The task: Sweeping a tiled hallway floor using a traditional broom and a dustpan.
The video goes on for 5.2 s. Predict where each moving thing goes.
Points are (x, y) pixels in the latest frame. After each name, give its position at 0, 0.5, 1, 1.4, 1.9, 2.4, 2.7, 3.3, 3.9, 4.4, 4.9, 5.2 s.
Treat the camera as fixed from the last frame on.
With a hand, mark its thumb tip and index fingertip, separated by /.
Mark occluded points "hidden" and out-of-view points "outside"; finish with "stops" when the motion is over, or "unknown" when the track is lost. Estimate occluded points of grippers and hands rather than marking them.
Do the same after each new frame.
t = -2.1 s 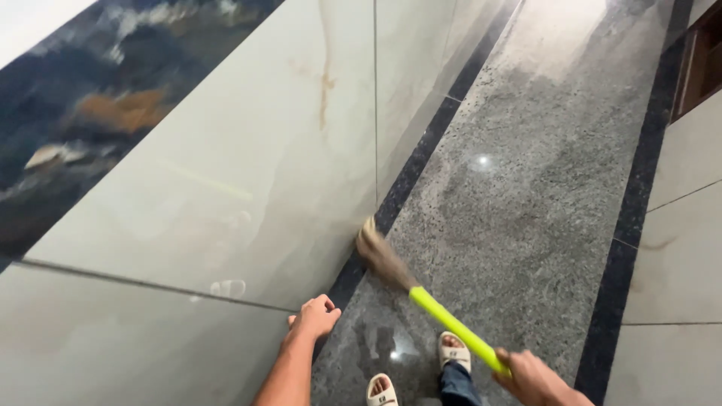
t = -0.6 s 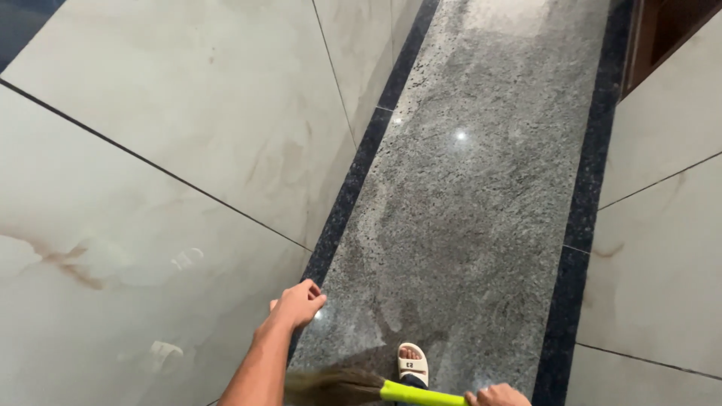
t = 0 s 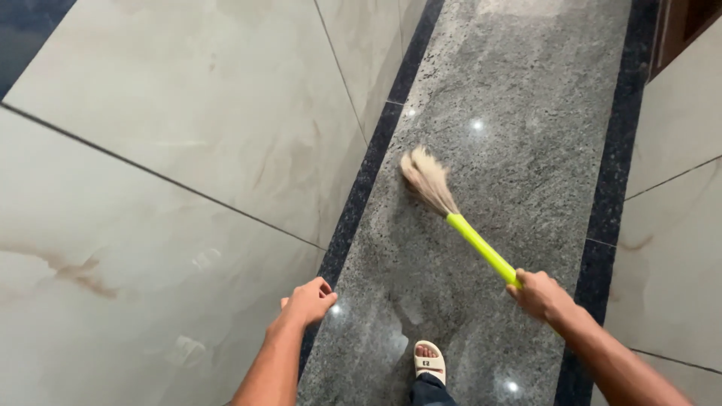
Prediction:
grass broom with neon green handle: (455, 220) (434, 374) (527, 218) (468, 283) (497, 254) (461, 278) (500, 321) (606, 186) (512, 213) (574, 151) (558, 201) (605, 103)
left hand: (334, 298)/(327, 295) (365, 257)/(357, 255) (367, 236)/(359, 233) (367, 222)/(362, 219) (353, 191)/(351, 188) (379, 192)/(376, 189) (400, 172)/(395, 169) (496, 141)/(491, 139) (477, 113)/(478, 115) (489, 96)/(490, 101) (515, 91)/(512, 93) (514, 76)/(507, 77)
right hand: (510, 295)/(520, 289) (552, 388)/(540, 372) (572, 289)/(586, 288) (551, 391)/(556, 359) (542, 329)/(546, 328) outside/(544, 383) outside/(593, 386) (571, 290)/(582, 296) (459, 215)/(445, 224) (496, 196)/(488, 204) (509, 196)/(498, 201) (563, 149)/(558, 158)

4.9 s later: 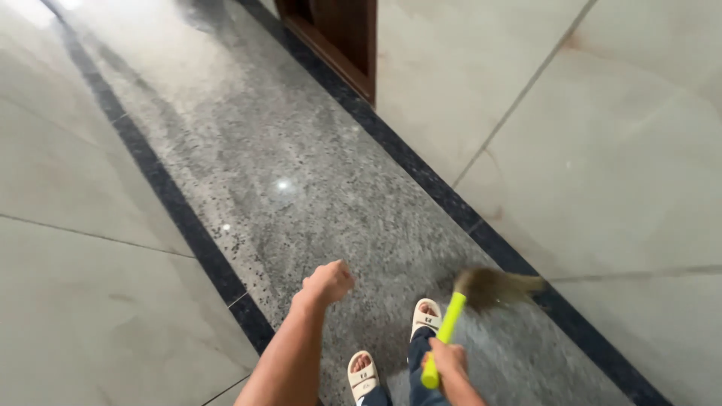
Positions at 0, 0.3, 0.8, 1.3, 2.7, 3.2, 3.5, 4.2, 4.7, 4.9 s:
grass broom with neon green handle: (458, 299) (394, 199) (411, 184) (371, 135) (285, 124) (286, 122) (287, 121) (289, 117) (390, 210) (371, 140)
left hand: (351, 281)/(346, 277) (329, 260)/(322, 260) (357, 205)/(350, 205) (311, 171)/(306, 174) (259, 150)/(255, 155) (270, 156)/(266, 161) (257, 156)/(253, 161) (249, 162)/(246, 169) (279, 138)/(276, 148) (275, 152)/(271, 161)
right hand: (431, 334)/(429, 346) (413, 257)/(417, 264) (431, 232)/(434, 237) (392, 181)/(397, 186) (303, 170)/(308, 175) unknown

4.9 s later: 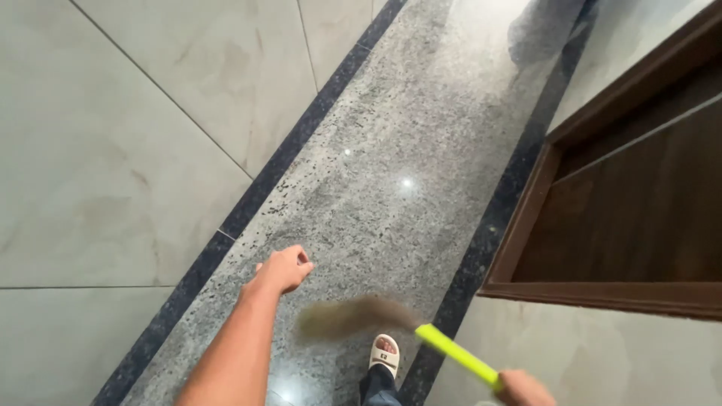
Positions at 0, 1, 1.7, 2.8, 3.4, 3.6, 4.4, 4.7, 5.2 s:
grass broom with neon green handle: (424, 332) (306, 370) (383, 254) (207, 306) (339, 154) (282, 234) (301, 204) (338, 142) (362, 150)
left hand: (313, 269)/(306, 265) (280, 283)/(272, 280) (171, 333)/(167, 331) (139, 329)/(134, 332) (236, 202)/(231, 202) (249, 191)/(244, 191) (178, 191)/(175, 192) (214, 151)/(211, 152) (303, 90)/(297, 92)
right hand: (500, 388)/(502, 382) (398, 383)/(396, 371) (428, 314)/(439, 312) (275, 325)/(285, 319) (425, 220)/(430, 210) (380, 278)/(379, 267) (340, 249)/(348, 248) (391, 211)/(399, 208) (430, 165)/(430, 166)

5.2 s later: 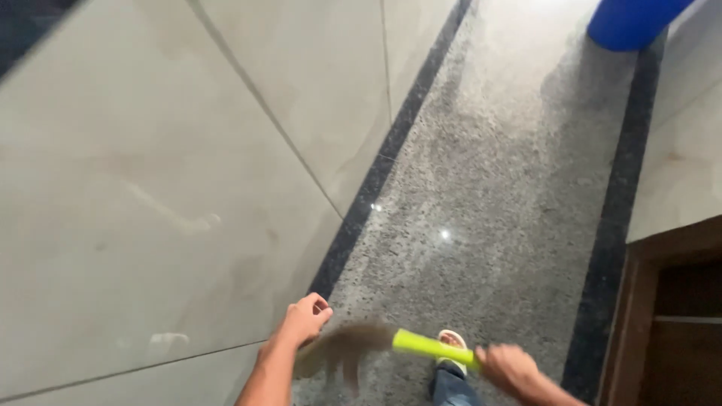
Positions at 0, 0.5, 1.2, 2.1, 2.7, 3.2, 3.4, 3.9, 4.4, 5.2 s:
grass broom with neon green handle: (402, 339) (471, 168) (451, 348) (477, 282) (569, 230) (503, 188) (457, 271) (551, 205) (592, 142) (564, 128)
left hand: (330, 313)/(323, 310) (370, 261)/(361, 259) (403, 231)/(393, 229) (410, 239)/(400, 237) (407, 203)/(397, 201) (389, 159)/(386, 158) (400, 134)/(400, 135) (431, 125)/(426, 125) (507, 115)/(502, 116) (516, 88)/(512, 93)
right hand: (486, 364)/(485, 358) (523, 233)/(534, 232) (552, 349)/(554, 347) (609, 353)/(595, 331) (631, 285)/(644, 285) (552, 291)/(563, 281) (538, 359)/(547, 345) (593, 260)/(608, 261) (584, 226)/(594, 231) (517, 173)/(515, 182)

